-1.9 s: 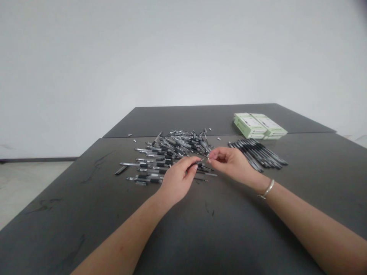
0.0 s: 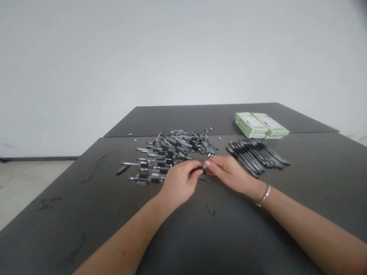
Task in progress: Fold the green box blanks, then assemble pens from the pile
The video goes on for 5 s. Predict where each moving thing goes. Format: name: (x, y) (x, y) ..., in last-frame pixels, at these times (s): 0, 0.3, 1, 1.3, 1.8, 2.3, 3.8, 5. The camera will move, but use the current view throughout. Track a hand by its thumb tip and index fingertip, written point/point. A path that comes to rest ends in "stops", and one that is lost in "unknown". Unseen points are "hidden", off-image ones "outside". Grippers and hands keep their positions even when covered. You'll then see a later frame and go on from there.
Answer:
black and clear pen: (196, 169) (196, 169) (197, 170) (198, 170) (188, 159) (188, 160) (195, 163) (197, 165)
silver pen tip: (205, 167) (204, 167) (205, 167) (205, 167) (195, 156) (195, 157) (202, 162) hidden
clear pen cap: hidden hidden hidden hidden hidden (215, 153) (212, 161) (206, 163)
left hand: (199, 171)/(204, 168) (199, 171)/(203, 168) (199, 173)/(203, 170) (199, 172)/(202, 171) (190, 161)/(192, 158) (190, 162)/(192, 158) (195, 165)/(200, 162) (197, 167)/(201, 164)
right hand: (206, 165)/(208, 174) (207, 167)/(207, 170) (203, 166)/(212, 176) (201, 165)/(211, 176) (218, 160)/(214, 161) (217, 156)/(213, 153) (209, 166)/(206, 161) (209, 167)/(202, 162)

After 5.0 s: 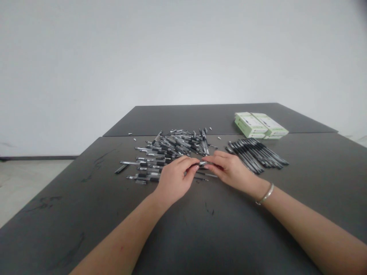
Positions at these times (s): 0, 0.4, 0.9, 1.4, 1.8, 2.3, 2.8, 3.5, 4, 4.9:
black and clear pen: (196, 164) (197, 167) (197, 170) (197, 166) (203, 159) (236, 159) hidden hidden hidden hidden
clear pen cap: (205, 163) (204, 166) (204, 169) (205, 164) (214, 152) (228, 143) hidden hidden hidden hidden
left hand: (196, 166)/(201, 164) (198, 171)/(200, 166) (200, 172)/(200, 173) (198, 169)/(200, 168) (198, 169)/(201, 165) (195, 168)/(199, 160) (192, 166)/(196, 162) (193, 167)/(198, 167) (193, 167)/(198, 167) (179, 156)/(183, 149)
right hand: (208, 166)/(201, 161) (207, 170)/(199, 166) (207, 171)/(200, 171) (205, 168)/(200, 164) (210, 154)/(209, 156) (226, 143)/(225, 147) (227, 152)/(231, 155) (205, 147)/(211, 149) (206, 148)/(211, 155) (196, 155)/(195, 159)

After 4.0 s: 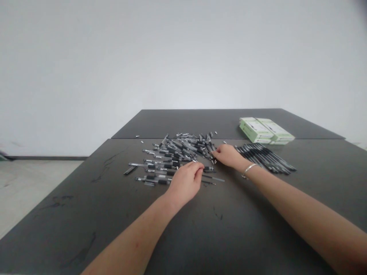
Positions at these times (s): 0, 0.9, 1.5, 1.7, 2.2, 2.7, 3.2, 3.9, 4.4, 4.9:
pen barrel with black grip: hidden (184, 157) (185, 158) (185, 158) (190, 154) (194, 164) (203, 165) (208, 168) stops
thin ink refill: hidden hidden (196, 160) (200, 161) (214, 154) (223, 156) (227, 155) (229, 155) (223, 159) (214, 162)
left hand: (201, 170)/(205, 170) (187, 158)/(191, 153) (186, 157)/(190, 150) (184, 160)/(191, 149) (190, 158)/(192, 148) (203, 165)/(204, 167) (206, 167)/(210, 165) (210, 172)/(217, 163) (210, 173)/(216, 165) (209, 171)/(214, 163)
right hand: (213, 152)/(218, 159) (203, 158)/(202, 162) (202, 162)/(202, 163) (211, 163)/(208, 164) (232, 150)/(230, 150) (232, 152)/(231, 152) (228, 154)/(223, 158) (229, 155)/(224, 160) (225, 160)/(218, 158) (226, 155)/(222, 155)

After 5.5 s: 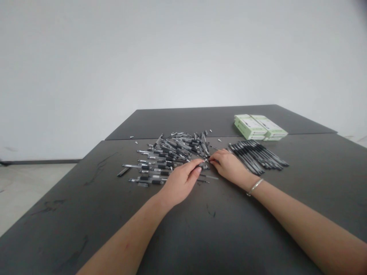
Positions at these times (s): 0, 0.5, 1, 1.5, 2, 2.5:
pen barrel with black grip: (200, 164) (200, 165) (202, 168) (202, 168) (201, 171) (200, 173)
silver pen tip: (210, 160) (217, 161) (211, 162) (210, 163) (205, 168) (204, 170)
left hand: (200, 169)/(205, 162) (200, 169)/(205, 163) (203, 172)/(209, 164) (203, 172)/(209, 165) (203, 174)/(208, 167) (203, 175)/(207, 174)
right hand: (213, 161)/(210, 162) (221, 165)/(219, 169) (212, 162)/(211, 160) (212, 163)/(212, 161) (209, 168)/(207, 168) (209, 171)/(206, 171)

